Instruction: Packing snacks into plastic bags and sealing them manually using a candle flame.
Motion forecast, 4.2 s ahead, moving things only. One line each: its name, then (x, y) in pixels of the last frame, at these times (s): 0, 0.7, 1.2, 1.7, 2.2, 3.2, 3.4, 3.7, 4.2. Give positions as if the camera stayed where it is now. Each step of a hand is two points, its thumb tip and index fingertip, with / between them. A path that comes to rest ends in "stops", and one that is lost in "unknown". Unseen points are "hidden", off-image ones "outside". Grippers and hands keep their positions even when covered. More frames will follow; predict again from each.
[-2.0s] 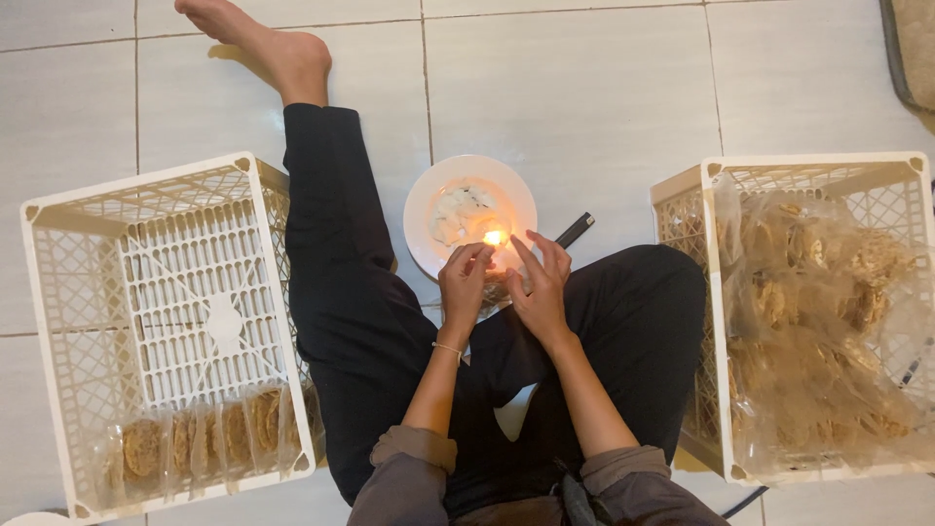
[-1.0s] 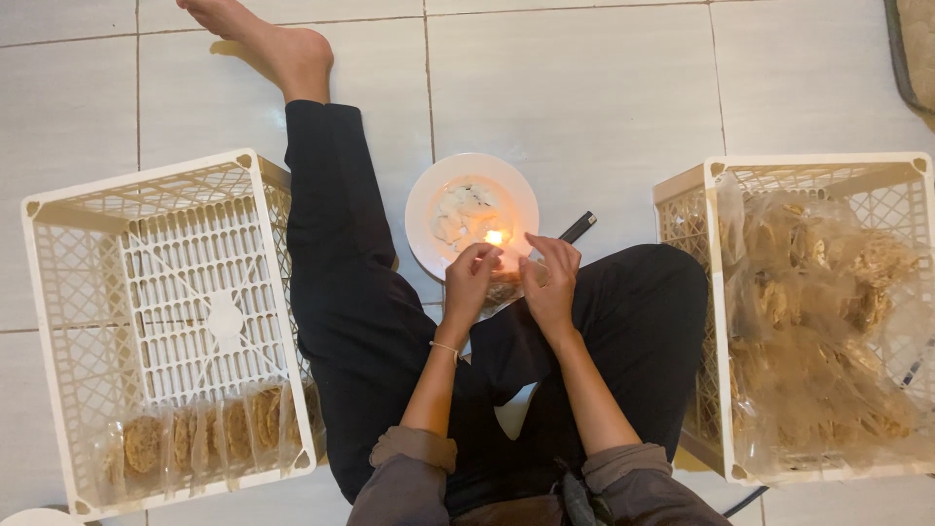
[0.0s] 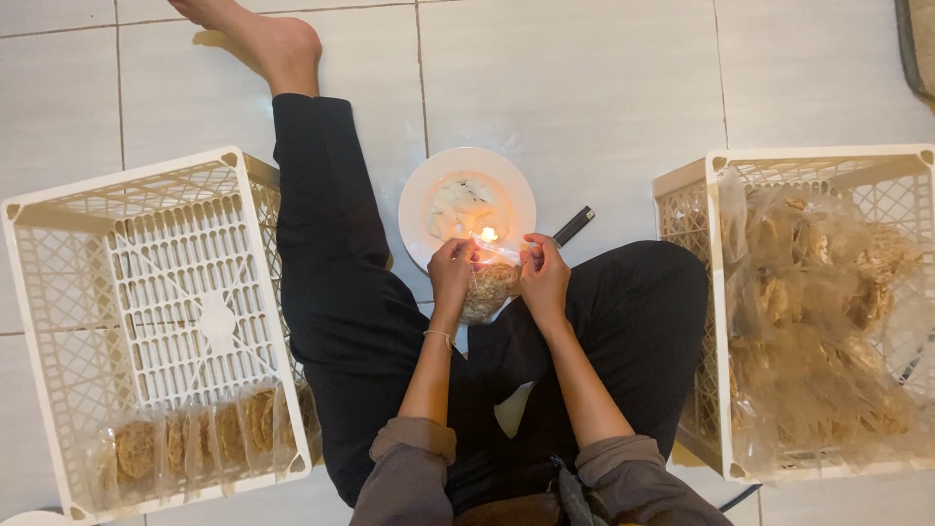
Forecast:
right hand: (524, 253)/(526, 239) (524, 251)/(525, 237) (526, 252)/(526, 239) (532, 256)/(529, 242) (530, 255)/(528, 241) (528, 251)/(526, 237) (533, 252)/(528, 240) (536, 253)/(529, 240) (509, 259)/(507, 237)

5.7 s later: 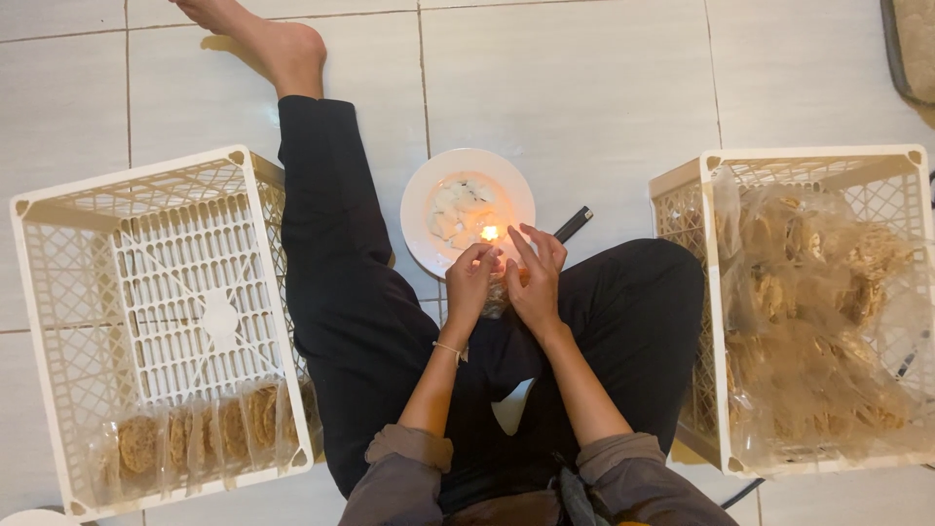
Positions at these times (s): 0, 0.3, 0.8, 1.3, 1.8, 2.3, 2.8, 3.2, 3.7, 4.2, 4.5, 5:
right hand: (509, 256)/(507, 228) (505, 257)/(502, 231) (521, 252)/(519, 224) (519, 255)/(521, 230) (519, 253)/(521, 229) (524, 252)/(523, 230) (527, 255)/(524, 234) (528, 256)/(526, 235) (510, 257)/(510, 233) (506, 260)/(505, 233) stops

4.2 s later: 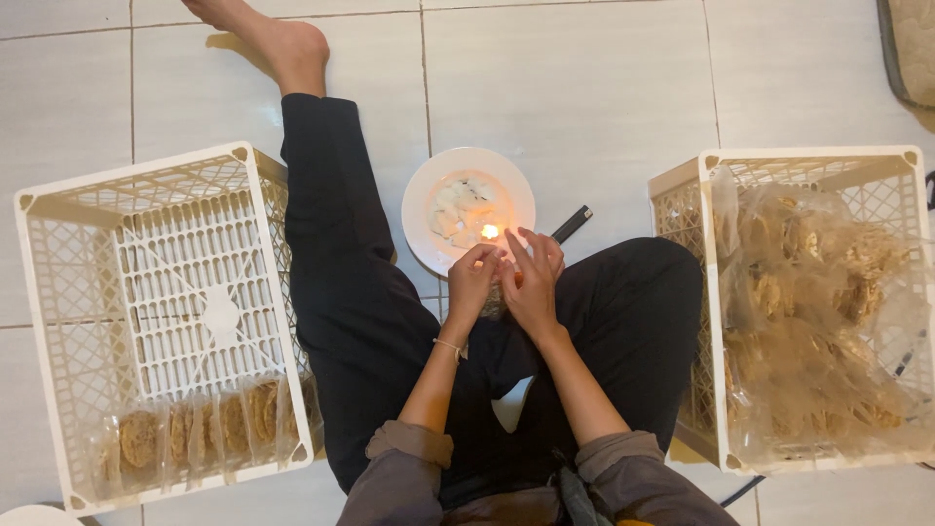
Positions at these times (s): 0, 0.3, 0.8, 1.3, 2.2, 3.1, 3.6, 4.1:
clear plastic bag of round crackers: (494, 297) (493, 297) (492, 296) (493, 296) (492, 290) (486, 272) (484, 282) (481, 290)
left hand: (499, 250)/(504, 251) (502, 251)/(505, 251) (503, 250)/(506, 250) (504, 250)/(506, 250) (491, 246)/(496, 249) (447, 235)/(456, 234) (452, 241)/(450, 233) (441, 257)/(428, 244)
right hand: (506, 259)/(505, 232) (503, 258)/(499, 232) (502, 260)/(499, 232) (502, 258)/(500, 232) (506, 256)/(501, 233) (473, 278)/(490, 242) (463, 303)/(485, 252) (466, 321)/(479, 262)

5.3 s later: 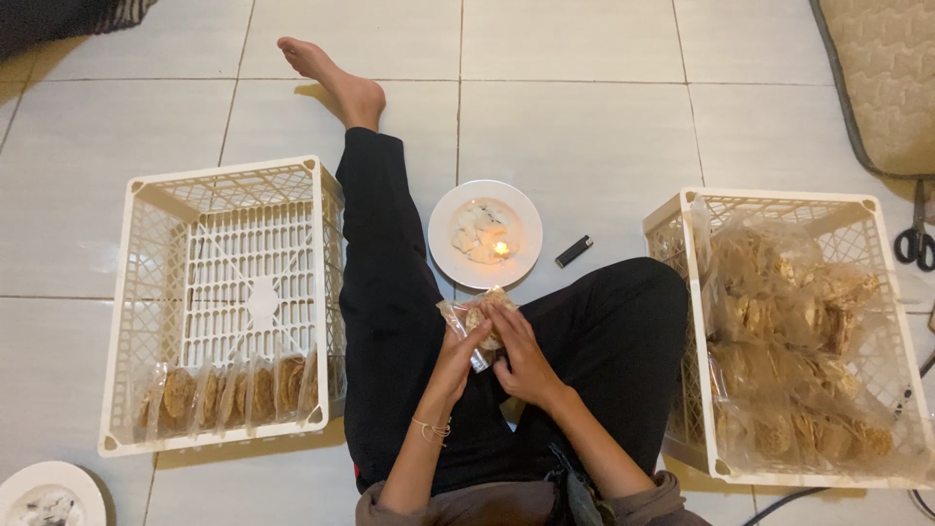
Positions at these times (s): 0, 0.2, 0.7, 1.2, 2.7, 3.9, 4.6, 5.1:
clear plastic bag of round crackers: (481, 323) (487, 321) (493, 318) (474, 325) (299, 373) (316, 357) (314, 352) (316, 347)
left hand: (493, 317)/(474, 295) (482, 326)/(472, 301) (482, 325)/(474, 299) (464, 334)/(454, 306) (310, 315)/(306, 326) (314, 300)/(319, 322) (301, 299)/(314, 319) (310, 307)/(312, 320)
right hand: (498, 356)/(484, 307) (509, 327)/(514, 293) (517, 307)/(514, 292) (515, 308)/(501, 294) (530, 317)/(519, 303) stops

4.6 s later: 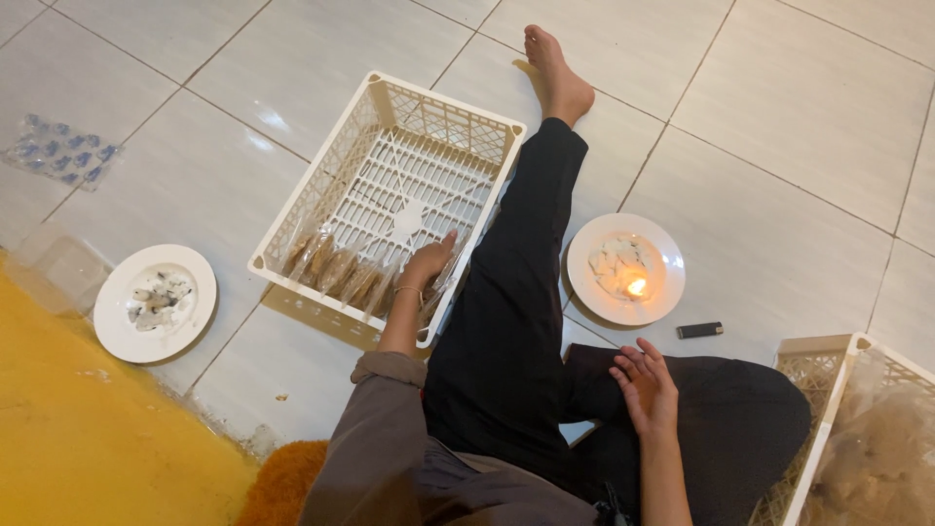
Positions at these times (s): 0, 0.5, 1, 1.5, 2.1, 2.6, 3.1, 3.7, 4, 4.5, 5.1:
left hand: (457, 229)/(445, 252) (458, 239)/(444, 252) (447, 224)/(450, 235) (455, 226)/(456, 251) (542, 246)/(553, 241) (606, 276)/(618, 272) (598, 280)/(609, 276) (594, 252)/(592, 257) unknown
right hand: (648, 357)/(639, 340) (646, 356)/(639, 339) (646, 356)/(639, 339) (644, 356)/(639, 341) (673, 377)/(670, 355) (891, 472)/(902, 453) outside outside outside (926, 516)/(926, 513) outside

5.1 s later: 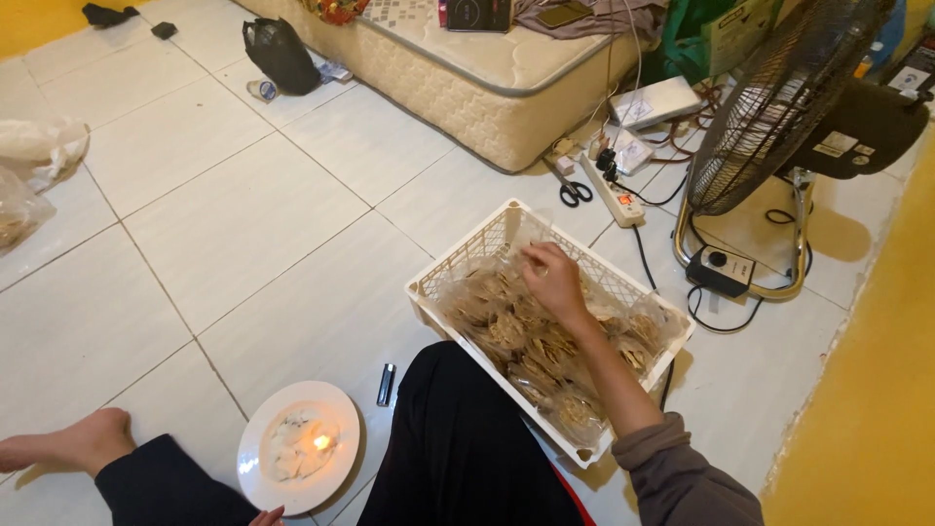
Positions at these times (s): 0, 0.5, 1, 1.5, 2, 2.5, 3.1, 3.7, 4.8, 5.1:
clear plastic bag of round crackers: (532, 266) (453, 397) (370, 500) (389, 514) (367, 503) (327, 504) (319, 514) (337, 518) (340, 507) (334, 510)
left hand: (31, 458)/(47, 481) (391, 483)/(346, 446) (424, 497)/(384, 462) outside/(405, 487) outside/(360, 484) (320, 516)/(322, 485) (282, 517)/(293, 509) outside/(314, 515) outside/(296, 515) outside/(304, 515)
right hand: (521, 264)/(517, 250) (460, 349)/(442, 350) (372, 491)/(350, 497) (381, 509)/(375, 488) (372, 462)/(375, 465) (336, 445)/(336, 458) (343, 477)/(336, 457) (350, 469)/(345, 472) (368, 469)/(353, 466) (358, 481)/(346, 473)

